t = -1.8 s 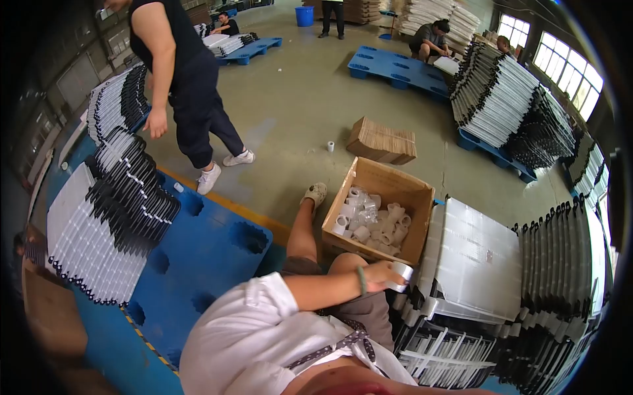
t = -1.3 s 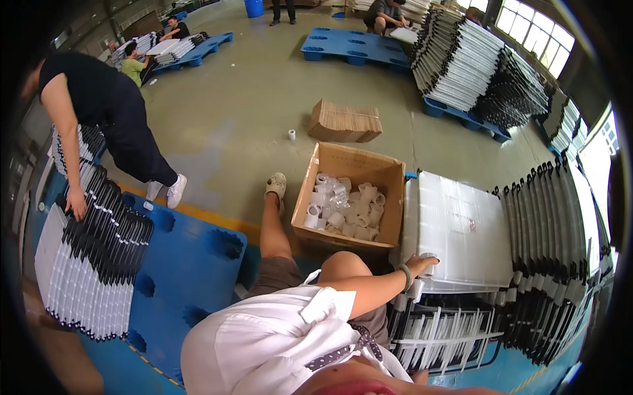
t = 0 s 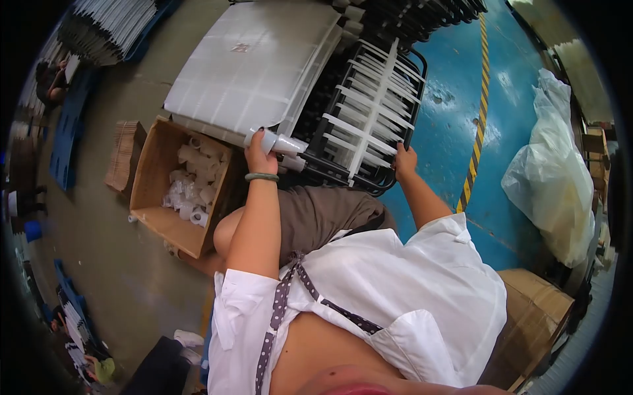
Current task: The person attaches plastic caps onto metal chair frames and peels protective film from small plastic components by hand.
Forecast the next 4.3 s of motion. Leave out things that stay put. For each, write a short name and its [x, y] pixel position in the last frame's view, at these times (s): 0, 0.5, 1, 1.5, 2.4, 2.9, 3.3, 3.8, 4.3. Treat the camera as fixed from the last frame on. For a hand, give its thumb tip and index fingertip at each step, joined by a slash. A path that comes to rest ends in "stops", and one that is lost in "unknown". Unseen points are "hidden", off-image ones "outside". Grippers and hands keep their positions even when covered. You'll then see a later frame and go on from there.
small roll of clear plastic film: [262, 139] [260, 140] [267, 139] [229, 160] [246, 322] [248, 324] [237, 325] [239, 308] [240, 309]
left hand: [260, 131]/[257, 127] [255, 133]/[254, 127] [259, 129]/[258, 129] [222, 150]/[220, 152] [242, 325]/[233, 318] [247, 327]/[237, 321] [229, 334]/[227, 321] [232, 324]/[228, 301] [235, 312]/[227, 299]
right hand: [400, 141]/[398, 148] [398, 143]/[395, 149] [405, 142]/[403, 150] [330, 167]/[343, 130] [272, 184]/[255, 159] [267, 163]/[244, 138] [305, 246]/[280, 239] [304, 241]/[280, 230] [302, 240]/[281, 225]

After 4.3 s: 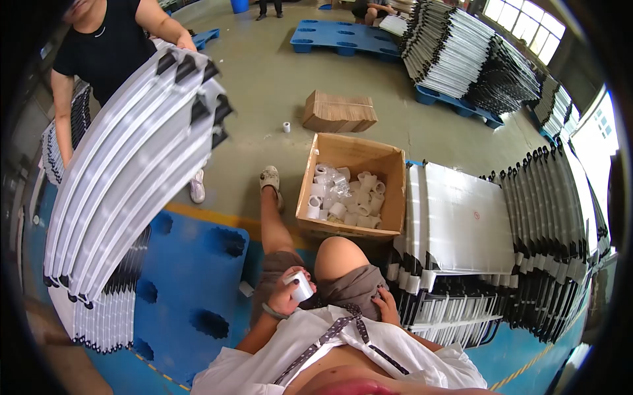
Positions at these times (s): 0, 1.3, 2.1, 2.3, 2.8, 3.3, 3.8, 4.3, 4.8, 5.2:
small roll of clear plastic film: [299, 286] [285, 286] [288, 276] [290, 276] [288, 272] [252, 283] [248, 310] [254, 298] [247, 303] hidden
left hand: [296, 282]/[302, 270] [275, 275]/[281, 275] [278, 266]/[285, 266] [281, 265]/[289, 265] [293, 268]/[286, 251] [260, 286]/[259, 270] [250, 320]/[256, 296] [252, 310]/[262, 275] [247, 312]/[256, 291] [236, 322]/[249, 297]
right hand: [366, 319]/[373, 299] [365, 318]/[372, 298] [370, 309]/[373, 298] [371, 307]/[372, 298] [373, 310]/[377, 296] [292, 266]/[294, 247] [304, 285]/[301, 281] [284, 292]/[277, 287] [288, 296]/[285, 289] [304, 293]/[307, 286]

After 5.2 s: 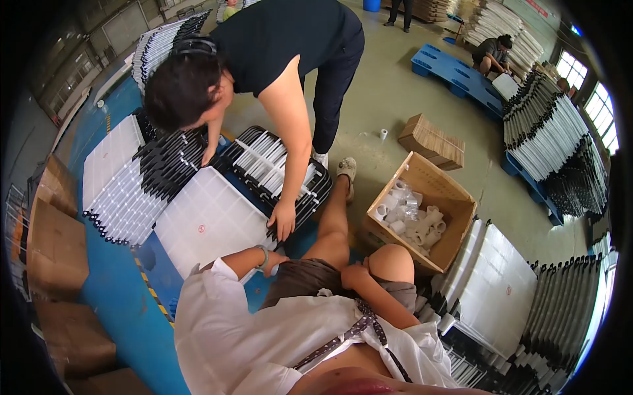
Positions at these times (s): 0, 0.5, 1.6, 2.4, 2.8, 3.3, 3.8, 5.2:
small roll of clear plastic film: hidden hidden [287, 249] [343, 242] [342, 240] [342, 242] [346, 244] [347, 246]
left hand: [264, 277]/[288, 262] [265, 292]/[279, 282] [292, 246]/[279, 220] [340, 245]/[330, 239] [330, 238]/[328, 234] [328, 239]/[327, 237] [334, 243]/[333, 242] [336, 245]/[336, 243]
right hand: [342, 282]/[346, 278] [353, 297]/[353, 296] [330, 267]/[340, 242] [343, 247]/[355, 226] [341, 247]/[355, 223] [344, 248]/[350, 224] [347, 249]/[349, 229] [350, 247]/[353, 229]

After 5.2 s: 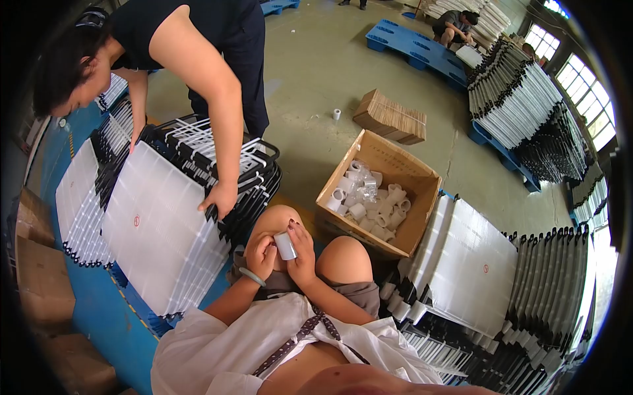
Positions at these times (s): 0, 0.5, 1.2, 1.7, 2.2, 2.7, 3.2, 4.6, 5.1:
small roll of clear plastic film: [286, 246] [286, 247] [290, 242] [285, 250] [290, 250] [291, 254] [303, 250] stops
left hand: [274, 246]/[274, 244] [273, 249]/[277, 243] [274, 247]/[272, 247] [273, 253]/[272, 251] [261, 251]/[263, 251] [280, 259]/[278, 256] [284, 257]/[286, 253] [297, 265]/[293, 247] [291, 261]/[289, 255]
right hand: [290, 246]/[288, 228] [289, 246]/[287, 230] [294, 243]/[296, 223] [286, 249]/[285, 232] [292, 249]/[294, 230] [283, 253]/[290, 231] [303, 251]/[297, 233] [313, 246]/[316, 237] [310, 245]/[312, 238]

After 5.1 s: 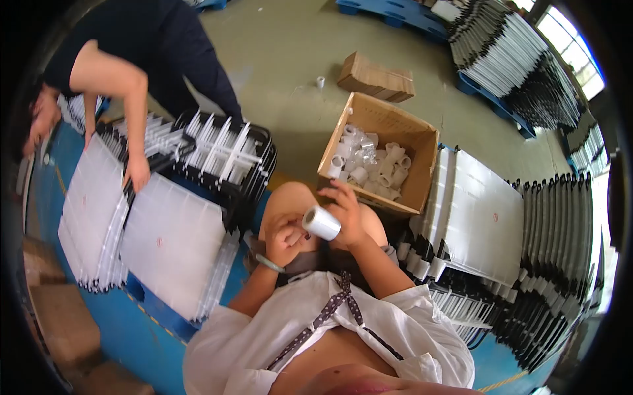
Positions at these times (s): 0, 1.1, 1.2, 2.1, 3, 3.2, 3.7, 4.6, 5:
small roll of clear plastic film: [321, 223] [314, 226] [313, 226] [314, 231] [312, 220] [311, 221] [316, 218] [303, 229] [301, 229]
left hand: [306, 237]/[302, 231] [304, 238]/[297, 235] [304, 239]/[297, 236] [298, 239]/[294, 236] [295, 233]/[290, 233] [296, 234]/[291, 235] [298, 234]/[289, 220] [301, 240]/[295, 223] [296, 241]/[290, 224]
right hand: [323, 217]/[324, 209] [315, 222]/[313, 213] [315, 223]/[313, 213] [313, 230]/[311, 219] [317, 219]/[313, 205] [315, 221]/[309, 199] [321, 218]/[317, 197] [308, 228]/[307, 220] [311, 225]/[310, 218]

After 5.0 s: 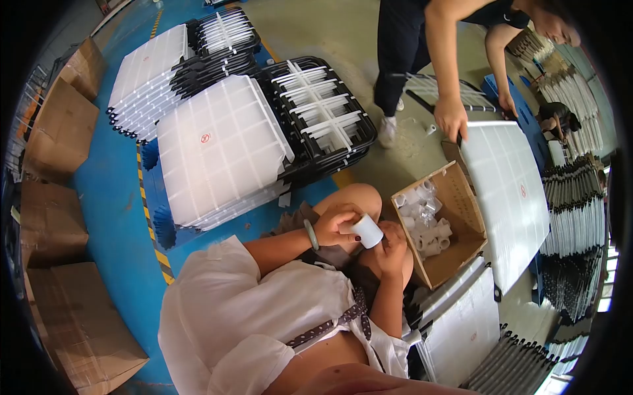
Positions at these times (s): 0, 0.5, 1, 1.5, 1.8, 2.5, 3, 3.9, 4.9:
small roll of clear plastic film: [367, 232] [360, 228] [360, 225] [361, 228] [365, 232] [373, 223] [365, 225] [377, 256] [343, 287]
small white plastic cap: hidden hidden hidden hidden hidden hidden hidden [446, 219] [426, 259]
left hand: [358, 239]/[362, 222] [352, 239]/[357, 226] [351, 234]/[357, 217] [353, 237]/[357, 220] [363, 237]/[371, 221] [385, 239]/[393, 211] [385, 228]/[387, 204] [384, 266]/[410, 251] [417, 264]/[447, 265]
right hand: [375, 235]/[379, 230] [402, 240]/[407, 232] [364, 248]/[374, 228] [356, 237]/[368, 218] [369, 245]/[382, 226] [404, 241]/[420, 230] [423, 220]/[421, 220] [449, 224]/[450, 223] [436, 265]/[433, 257]

